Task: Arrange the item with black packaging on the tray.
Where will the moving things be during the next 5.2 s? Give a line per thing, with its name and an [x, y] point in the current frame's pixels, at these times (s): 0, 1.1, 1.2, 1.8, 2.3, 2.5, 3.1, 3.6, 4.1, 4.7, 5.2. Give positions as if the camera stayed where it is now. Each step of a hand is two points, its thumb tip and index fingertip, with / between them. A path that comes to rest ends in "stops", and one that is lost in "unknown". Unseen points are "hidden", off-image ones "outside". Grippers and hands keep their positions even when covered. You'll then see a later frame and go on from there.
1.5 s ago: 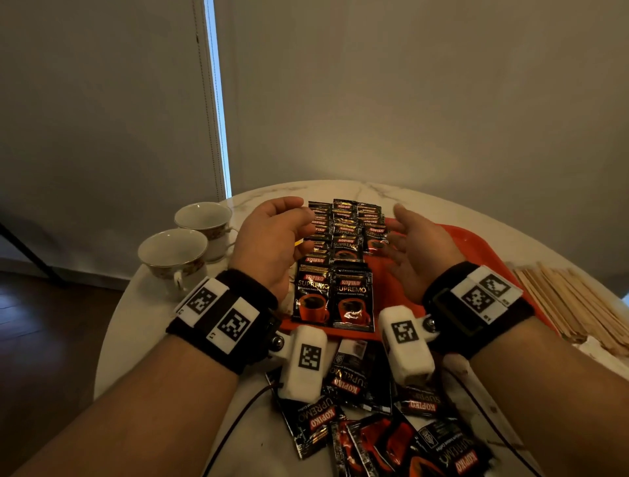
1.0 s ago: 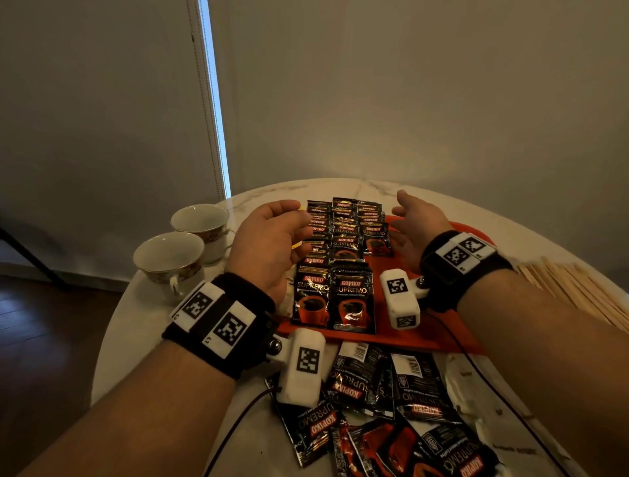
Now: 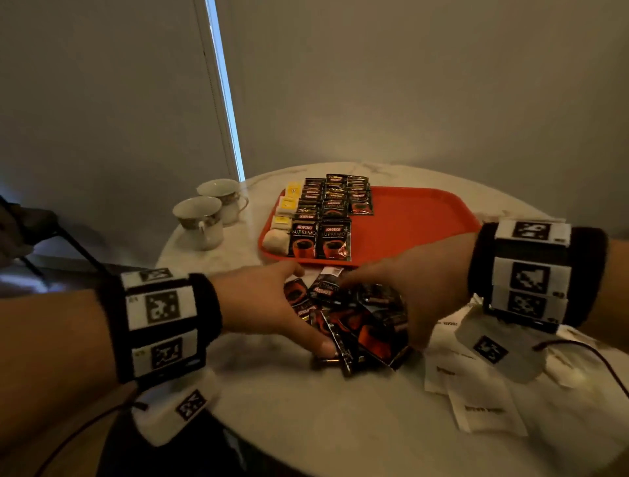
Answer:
bunch of black coffee sachets: [352, 323] [304, 313] [297, 314] [302, 234] [330, 211] [342, 196] [365, 174] [379, 173] [357, 185] [348, 206] [344, 211]
left hand: [336, 356]/[313, 276] [337, 312]/[320, 295] [321, 298]/[309, 283] [298, 238]/[290, 217] [319, 193]/[329, 160] [336, 173]/[340, 155] [365, 206]/[359, 171] [318, 184]/[329, 173] [355, 181]/[365, 176] [352, 198]/[360, 181] [345, 203]/[365, 191]
right hand: [414, 347]/[341, 284] [321, 330]/[326, 309] [321, 324]/[321, 310] [302, 243]/[303, 225] [325, 192]/[326, 170] [341, 180]/[346, 149] [365, 169]/[372, 139] [375, 173]/[378, 146] [355, 180]/[349, 152] [357, 176]/[359, 150] [380, 163]/[378, 157]

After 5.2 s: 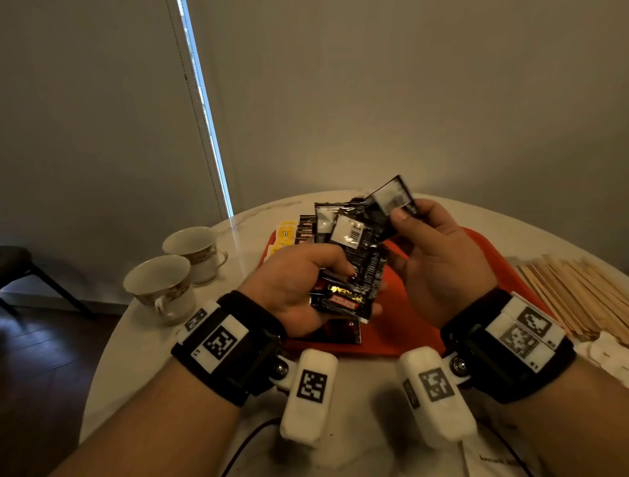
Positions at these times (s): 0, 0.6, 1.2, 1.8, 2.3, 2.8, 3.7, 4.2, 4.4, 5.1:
bunch of black coffee sachets: [348, 261] [319, 244] [316, 245] [289, 228] [294, 228] [320, 249] [301, 225] [290, 225] stops
black coffee sachet: [387, 205] [344, 235] [353, 244] [372, 253] [368, 257] hidden hidden hidden hidden hidden
black coffee sachet: hidden hidden hidden hidden hidden [337, 227] [339, 240] [370, 240] [375, 260] [365, 269]
left hand: [352, 273]/[377, 249] [341, 239]/[348, 229] [350, 265]/[353, 232] [318, 238]/[312, 229] [322, 241]/[317, 232] [349, 263]/[349, 235] [337, 257]/[336, 223] [325, 242]/[319, 230] [322, 238]/[314, 226] [319, 237]/[313, 225]
right hand: [397, 217]/[393, 206] [365, 263]/[352, 251] [369, 252]/[366, 238] [387, 257]/[390, 259] [382, 252]/[387, 258] [350, 226]/[350, 222] [353, 240]/[353, 215] [385, 236]/[387, 229] [394, 260]/[396, 259] [389, 248]/[386, 250]

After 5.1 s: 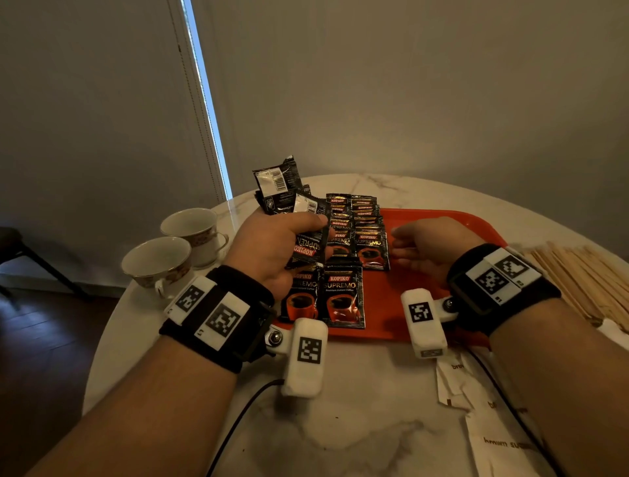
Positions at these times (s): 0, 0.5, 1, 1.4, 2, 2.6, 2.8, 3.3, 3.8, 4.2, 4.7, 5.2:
bunch of black coffee sachets: [293, 207] [312, 214] [290, 206] [299, 204] [291, 208] [298, 211] [325, 231] [302, 225] [299, 213] [297, 217] [297, 220] [314, 228]
black coffee sachet: [310, 228] [340, 239] [332, 213] [346, 205] [383, 252] [375, 257] stops
black coffee sachet: hidden hidden hidden hidden hidden hidden [320, 200] [363, 179] [340, 225] [366, 222] [377, 274] [379, 284]
left hand: [324, 220]/[318, 208] [348, 233]/[344, 213] [318, 188]/[322, 199] [335, 226]/[333, 205] [322, 217]/[316, 210] [323, 221]/[326, 219] [343, 243]/[351, 219] [319, 212]/[320, 211] [328, 225]/[326, 208] [320, 205]/[319, 204] [310, 205]/[315, 207] [324, 226]/[332, 216]
right hand: [395, 233]/[391, 235] [347, 218]/[350, 222] [342, 223]/[349, 218] [357, 217]/[358, 208] [394, 254]/[396, 253] [391, 238]/[392, 242] [368, 198]/[363, 206] [376, 196]/[389, 189] [355, 219]/[351, 206] [383, 225]/[384, 216] [392, 268]/[394, 268] [390, 235]/[396, 238]

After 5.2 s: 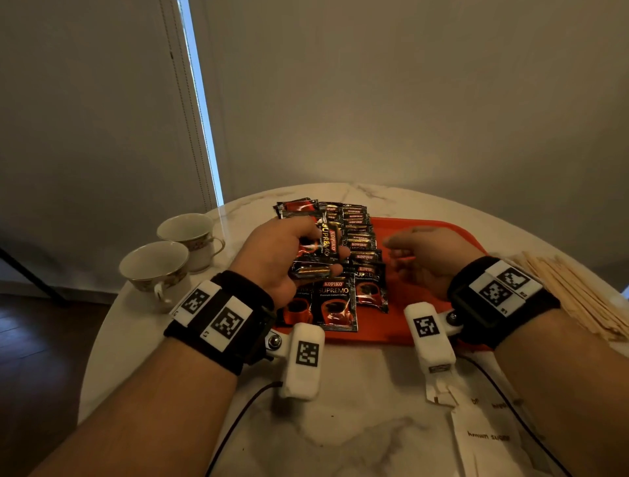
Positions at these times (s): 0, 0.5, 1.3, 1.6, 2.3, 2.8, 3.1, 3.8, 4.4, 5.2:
bunch of black coffee sachets: [311, 236] [318, 237] [303, 230] [305, 231] [326, 244] [303, 218] [314, 228] [296, 223] stops
black coffee sachet: hidden [358, 241] [375, 293] [375, 297] [381, 304] [381, 304] [381, 304] hidden hidden hidden
black coffee sachet: hidden hidden hidden hidden [358, 256] [353, 241] [370, 231] [379, 302] stops
left hand: [320, 234]/[328, 225] [347, 242]/[345, 225] [334, 230]/[327, 224] [334, 230]/[328, 225] [363, 256]/[359, 235] [332, 226]/[330, 219] [348, 246]/[338, 231] [327, 230]/[323, 225] [325, 228]/[318, 225] [324, 228]/[317, 226]
right hand: [382, 243]/[387, 246] [377, 235]/[378, 232] [388, 279]/[382, 270] [388, 280]/[379, 269] [366, 247]/[370, 247] [366, 254]/[357, 244] [391, 215]/[391, 211] [386, 279]/[384, 269] [391, 234]/[390, 238] [404, 212]/[389, 227]

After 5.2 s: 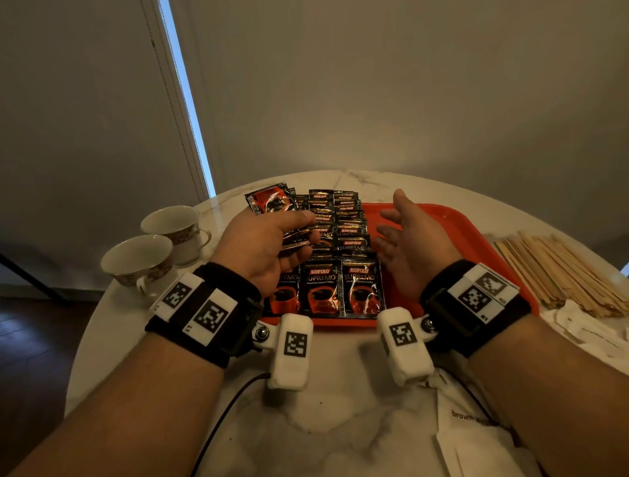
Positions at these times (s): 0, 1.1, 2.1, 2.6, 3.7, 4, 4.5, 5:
bunch of black coffee sachets: [279, 208] [273, 208] [282, 206] [274, 215] [288, 219] [292, 211] [278, 198] [271, 201]
black coffee sachet: hidden hidden [329, 212] [374, 225] [362, 287] stops
black coffee sachet: hidden hidden hidden hidden hidden [312, 218] [314, 223] [330, 211]
left hand: [309, 214]/[303, 212] [303, 213]/[303, 214] [312, 210]/[305, 203] [280, 214]/[288, 202] [292, 221]/[299, 206] [318, 226]/[313, 215] [304, 205]/[303, 202] [287, 204]/[291, 196]
right hand: [392, 194]/[378, 211] [375, 157]/[363, 188] [349, 199]/[346, 191] [389, 220]/[376, 203] [359, 256]/[361, 250] [335, 239]/[337, 235] [339, 216]/[340, 214] [354, 194]/[353, 184]

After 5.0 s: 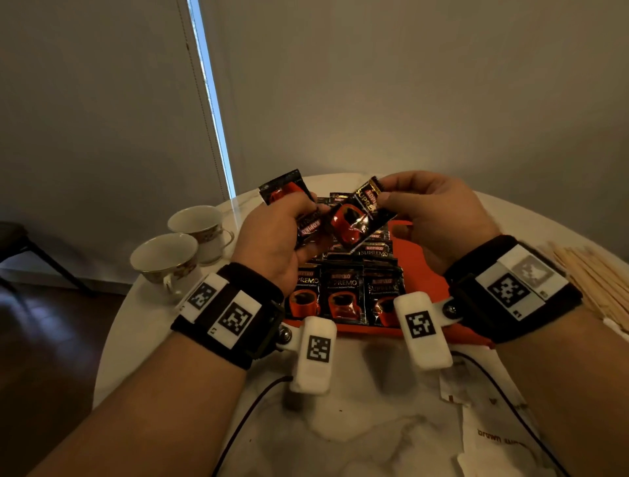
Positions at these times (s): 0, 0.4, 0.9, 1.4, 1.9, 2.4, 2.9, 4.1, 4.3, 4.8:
bunch of black coffee sachets: [296, 205] [286, 203] [291, 205] [293, 211] [302, 213] [260, 194] [269, 199] hidden hidden hidden
black coffee sachet: [356, 216] [336, 286] [343, 296] [338, 298] [338, 298] [338, 298] [338, 298] [338, 298] [338, 298] hidden
black coffee sachet: hidden hidden hidden [314, 204] [337, 201] [303, 267] [293, 282] [301, 293] stops
black coffee sachet: hidden hidden hidden hidden hidden hidden hidden [352, 215] [354, 258] [345, 293]
left hand: [311, 208]/[315, 200] [283, 202]/[296, 193] [284, 206]/[293, 194] [313, 209]/[307, 203] [329, 222]/[323, 212] [260, 179]/[263, 177] [271, 187]/[273, 183] [330, 213]/[328, 214] [311, 205]/[313, 205] [307, 208]/[309, 206]
right hand: [380, 200]/[379, 189] [339, 254]/[337, 244] [339, 262]/[336, 254] [339, 224]/[339, 218] [364, 190]/[361, 185] [325, 235]/[322, 232] [306, 257]/[309, 252] [373, 195]/[371, 186] [367, 228]/[365, 224] [349, 262]/[349, 259]

